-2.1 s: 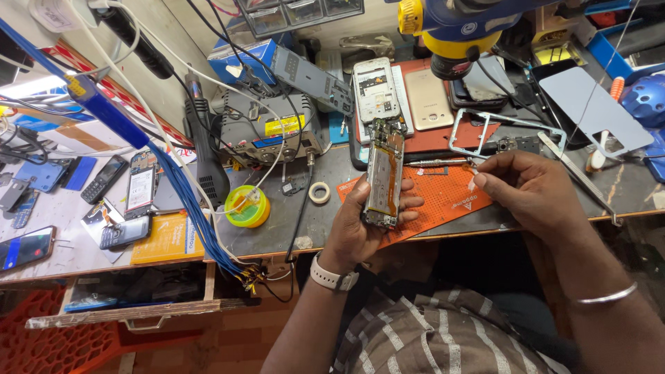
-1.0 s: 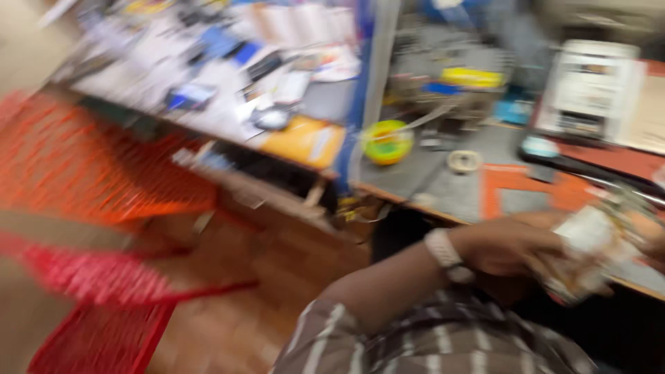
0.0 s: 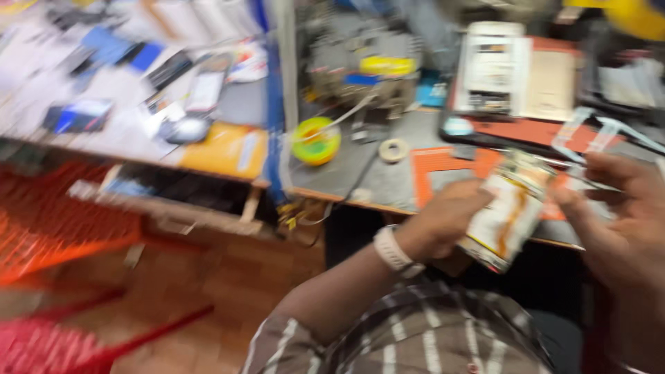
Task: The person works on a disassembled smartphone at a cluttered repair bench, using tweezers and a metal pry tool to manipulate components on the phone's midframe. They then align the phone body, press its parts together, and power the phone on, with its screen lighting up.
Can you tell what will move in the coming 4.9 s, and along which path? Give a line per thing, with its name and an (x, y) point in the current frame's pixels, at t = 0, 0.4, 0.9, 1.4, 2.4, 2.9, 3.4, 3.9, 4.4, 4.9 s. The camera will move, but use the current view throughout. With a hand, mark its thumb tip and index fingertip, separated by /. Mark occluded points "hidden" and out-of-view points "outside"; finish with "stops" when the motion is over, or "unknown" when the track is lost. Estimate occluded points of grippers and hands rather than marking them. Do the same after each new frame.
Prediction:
disassembled smartphone with exposed battery and orange flex cable: (507, 211) (507, 178) (516, 182) (559, 173) (539, 192) (548, 194) (533, 179) (541, 164) (544, 174) (543, 180)
black smartphone with lit screen: (78, 116) (78, 116) (78, 116) (78, 116) (53, 111) (38, 109) (218, 127) (235, 140) (292, 161) (348, 169)
left hand: (493, 196)/(508, 201) (496, 155)/(509, 166) (498, 162)/(512, 176) (340, 167)/(336, 148) unknown
right hand: (552, 194)/(584, 170) (520, 183)/(511, 173) (512, 178)/(507, 170) (543, 171)/(537, 167) (531, 192)/(535, 180) (535, 193)/(543, 182) (526, 176)/(525, 171) (531, 167)/(522, 166) (532, 175)/(537, 166) (535, 182)/(539, 167)

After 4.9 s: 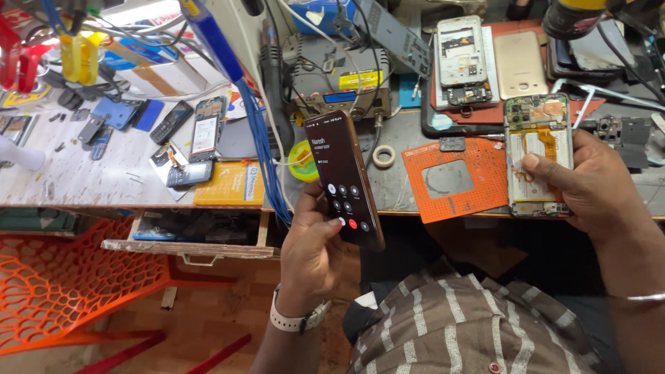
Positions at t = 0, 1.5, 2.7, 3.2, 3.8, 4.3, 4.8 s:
disassembled smartphone with exposed battery and orange flex cable: (539, 156) (533, 157) (536, 174) (547, 199) (555, 207) stops
black smartphone with lit screen: (344, 181) (186, 231) (240, 156) stops
left hand: (335, 224)/(334, 176) (221, 249)/(172, 238) (524, 202)/(506, 170) (531, 212)/(531, 200) (544, 221)/(534, 207) (542, 222)/(534, 205) (552, 236)/(536, 207)
right hand: (530, 159)/(533, 144) (517, 166)/(511, 161) (527, 177)/(524, 158) (538, 200)/(533, 185) (551, 191)/(545, 186) (557, 191)/(547, 187) (561, 193)/(545, 188)

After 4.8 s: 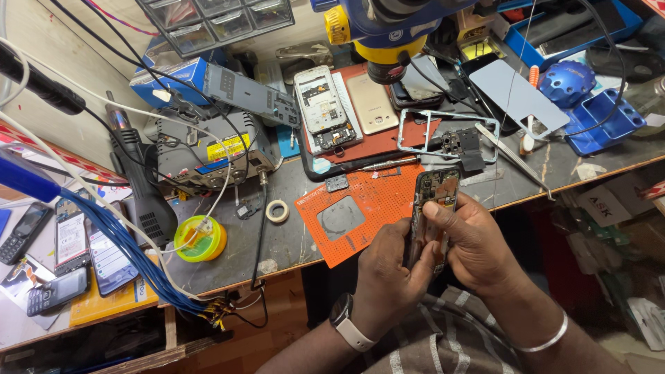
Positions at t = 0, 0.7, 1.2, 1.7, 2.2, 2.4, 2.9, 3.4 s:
disassembled smartphone with exposed battery and orange flex cable: (432, 221) (418, 216) (402, 222) (399, 224) (420, 229) (427, 231) (437, 232) (434, 233)
left hand: (435, 246)/(417, 224) (418, 243)/(400, 220) (406, 253)/(383, 230) (396, 244)/(386, 235) (412, 236)/(403, 241) (422, 238)/(412, 243) (434, 238)/(420, 245) (434, 242)/(419, 250)
right hand: (433, 205)/(422, 201) (418, 201)/(404, 199) (399, 209)/(390, 208) (397, 209)/(384, 206) (411, 223)/(404, 211) (417, 222)/(414, 211) (431, 219)/(423, 212) (432, 217)/(422, 213)

